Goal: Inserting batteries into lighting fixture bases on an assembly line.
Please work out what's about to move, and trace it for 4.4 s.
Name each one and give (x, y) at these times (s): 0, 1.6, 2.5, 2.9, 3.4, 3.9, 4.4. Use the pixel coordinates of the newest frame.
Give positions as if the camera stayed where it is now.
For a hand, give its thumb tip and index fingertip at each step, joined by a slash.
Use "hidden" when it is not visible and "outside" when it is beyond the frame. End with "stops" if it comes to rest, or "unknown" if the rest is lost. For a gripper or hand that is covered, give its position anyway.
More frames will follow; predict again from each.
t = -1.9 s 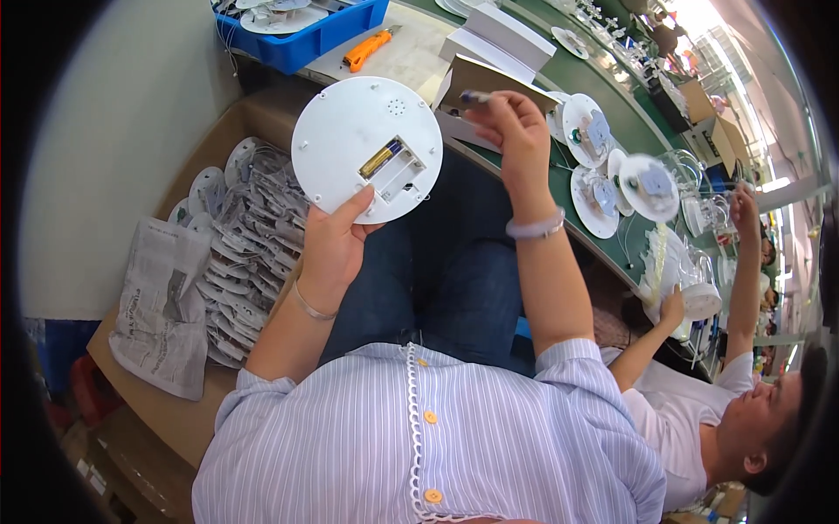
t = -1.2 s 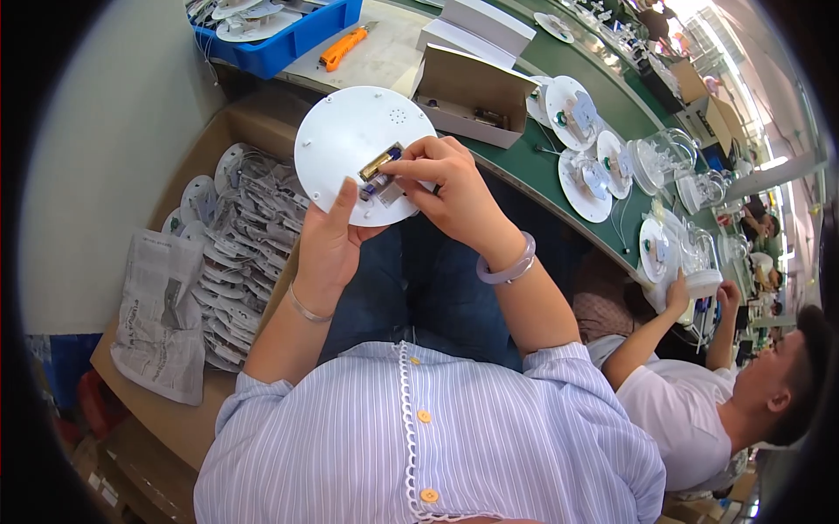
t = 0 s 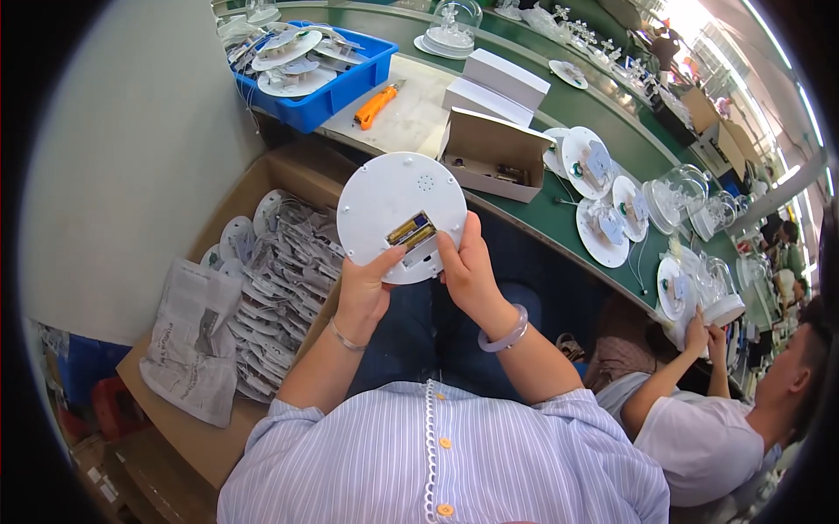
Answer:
round white lamp base: (401, 217) (248, 203) (323, 202) (377, 201) (416, 213) stops
gold and blue battery: (417, 236) (308, 256) (343, 226) (398, 216) (438, 231) stops
gold and blue battery: hidden hidden hidden (490, 165) (457, 241) (450, 249) (445, 252)
left hand: (402, 250)/(388, 216) (276, 295)/(235, 253) (317, 251)/(302, 218) (378, 231)/(365, 204) (414, 245)/(404, 216) (418, 248)/(408, 218) (418, 250)/(403, 217)
right hand: (440, 235)/(446, 219) (431, 341)/(415, 333) (459, 168)/(476, 166) (488, 167)/(493, 160) (460, 250)/(461, 235) (479, 225)/(475, 208) (460, 235)/(464, 214)

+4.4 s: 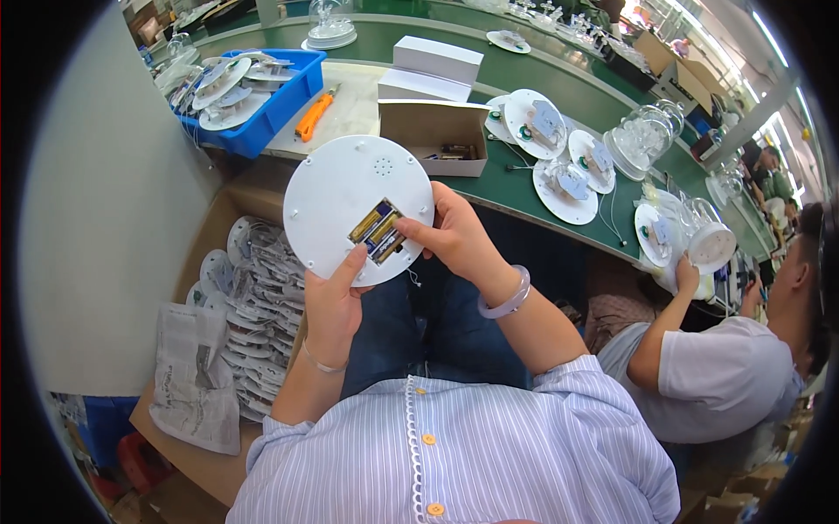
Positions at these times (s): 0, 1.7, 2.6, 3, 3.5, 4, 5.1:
round white lamp base: (358, 210) (213, 396) (198, 326) (526, 159) (580, 141) stops
left hand: (361, 248)/(345, 219) (228, 466)/(196, 467) (214, 358)/(216, 303) (383, 286)/(344, 219) (272, 298)/(252, 276) (272, 352)/(260, 328) (228, 338)/(231, 336)
right hand: (398, 223)/(402, 202) (402, 342)/(376, 333) (442, 354)/(407, 236) (549, 204)/(550, 186) (585, 165)/(593, 136) (549, 152)/(557, 126) (441, 133)/(441, 127)

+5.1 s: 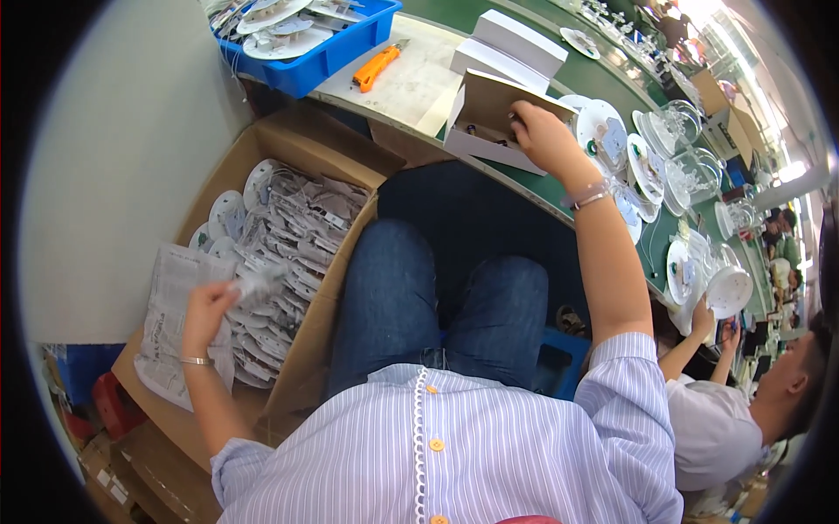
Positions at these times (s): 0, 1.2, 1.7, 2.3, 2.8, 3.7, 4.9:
round white lamp base: hidden (428, 206) (434, 228) (463, 263) (458, 271) (469, 300) (438, 261)
gold and blue battery: hidden (492, 240) (489, 223) (487, 234) (457, 231) (469, 265) (404, 233)
left hand: (234, 296)/(237, 292) (399, 221)/(406, 204) (416, 240)/(412, 217) (453, 272)/(447, 249) (445, 267)/(447, 253) (453, 264)/(448, 252) (407, 249)/(416, 236)
right hand: (516, 122)/(515, 114) (486, 246)/(484, 230) (487, 236)/(488, 212) (485, 241)/(491, 226) (480, 249)/(476, 220) (503, 298)/(502, 282) (493, 145)/(495, 127)

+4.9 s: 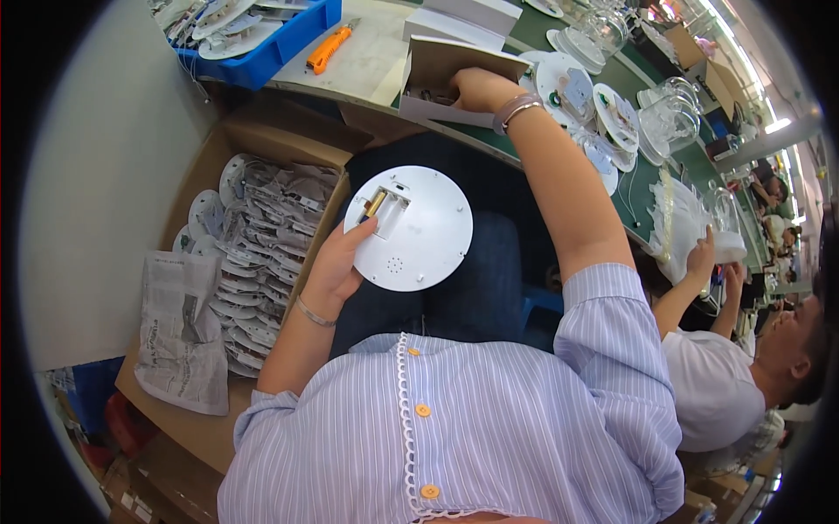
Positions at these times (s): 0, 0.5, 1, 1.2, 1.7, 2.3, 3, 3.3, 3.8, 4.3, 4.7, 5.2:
round white lamp base: (409, 228) (410, 207) (438, 224) (443, 230) (439, 249) (426, 252) (405, 260) (390, 244) (368, 249) (386, 246) (391, 238) (401, 252)
gold and blue battery: (374, 204) (370, 189) (412, 201) (411, 205) (414, 217) (401, 223) (381, 229) (363, 215) (332, 223) (348, 219) (355, 210) (362, 228)
gold and blue battery: hidden (458, 60) (473, 191) (464, 209) (433, 224) (415, 232) (389, 237) (374, 223) (344, 227) (362, 224) (369, 212) (377, 229)
left hand: (376, 219)/(386, 206) (382, 214)/(377, 186) (432, 241)/(410, 194) (429, 240)/(409, 195) (421, 234)/(415, 208) (412, 242)/(405, 219) (387, 246)/(385, 228) (371, 232)/(367, 215) (341, 237)/(340, 216) (351, 236)/(352, 217) (365, 226)/(365, 207) (376, 240)/(375, 222)
right hand: (458, 111)/(460, 93) (455, 85)/(455, 79) (465, 213)/(465, 181) (471, 217)/(470, 188) (449, 222)/(457, 175) (422, 224)/(435, 190) (401, 235)/(408, 206) (405, 158)/(413, 132) (409, 65)/(410, 87) (441, 109)/(435, 96) (453, 87)/(452, 83) (442, 101)/(431, 92)

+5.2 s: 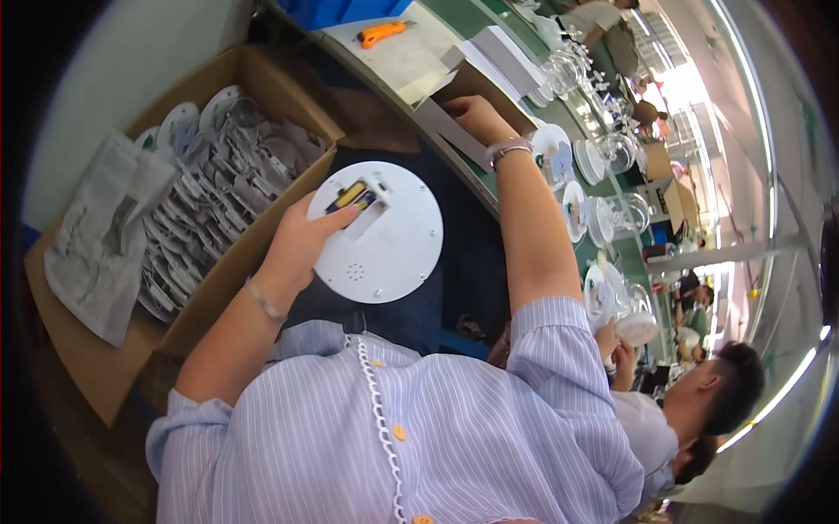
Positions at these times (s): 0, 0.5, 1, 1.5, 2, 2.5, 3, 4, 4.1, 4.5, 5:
round white lamp base: (375, 232) (376, 220) (378, 209) (395, 199) (402, 197) (396, 205) (405, 193) (223, 215) (227, 221) (274, 224) (354, 155)
gold and blue battery: (347, 195) (348, 186) (348, 177) (371, 176) (373, 180) (372, 189) (366, 168) hidden hidden hidden hidden
gold and blue battery: (361, 202) (359, 195) (357, 188) (380, 186) (383, 189) (381, 196) (374, 178) hidden hidden hidden hidden
gold and blue battery: hidden hidden (485, 104) (431, 194) (396, 208) (390, 202) (386, 185) hidden hidden hidden hidden
right hand: (448, 122)/(440, 111) (451, 125)/(441, 114) (476, 120)/(486, 98) (427, 206)/(435, 177) (396, 219)/(401, 202) (382, 221)/(440, 174) (459, 198)/(479, 172) (430, 235)/(397, 209) (427, 230)/(401, 190) (410, 225)/(389, 165) (440, 218)/(425, 167)

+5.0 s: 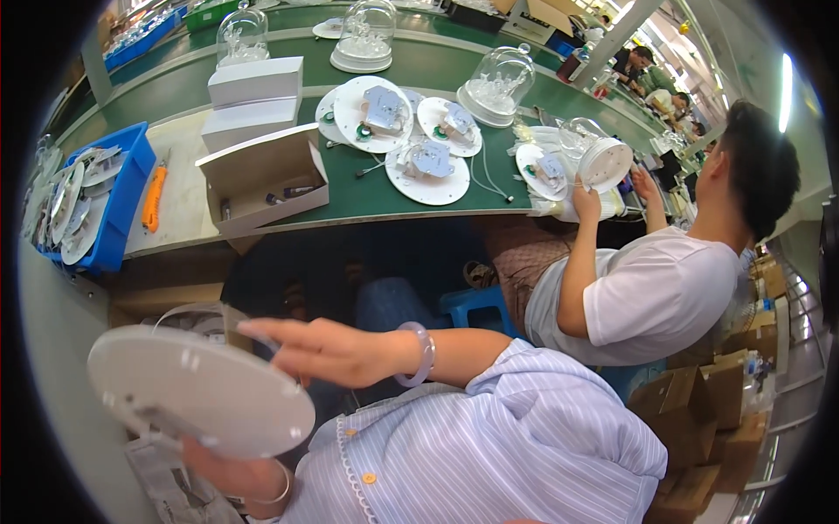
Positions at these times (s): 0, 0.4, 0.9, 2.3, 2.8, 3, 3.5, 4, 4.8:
round white lamp base: (201, 392) (311, 259) (437, 101) (425, 119) stops
round white lamp base: hidden hidden hidden hidden hidden hidden hidden (166, 327) (272, 248)
gold and blue battery: hidden hidden hidden hidden hidden hidden (271, 173) (298, 248) (327, 247)
left hand: (215, 443)/(181, 409) (257, 361)/(210, 319) (212, 385)/(179, 369) (265, 478)/(253, 476) (267, 467)/(256, 463) (227, 435)/(221, 430) (202, 408)/(205, 407) (141, 367)/(137, 349) (231, 357)/(220, 327)
right hand: (287, 356)/(246, 318) (367, 269)/(352, 238) (456, 117)/(444, 98) (301, 157)/(293, 150) (291, 167)/(291, 153) (292, 167)/(290, 157) (269, 169)/(266, 157) (284, 214)/(273, 223) (337, 229)/(324, 239)

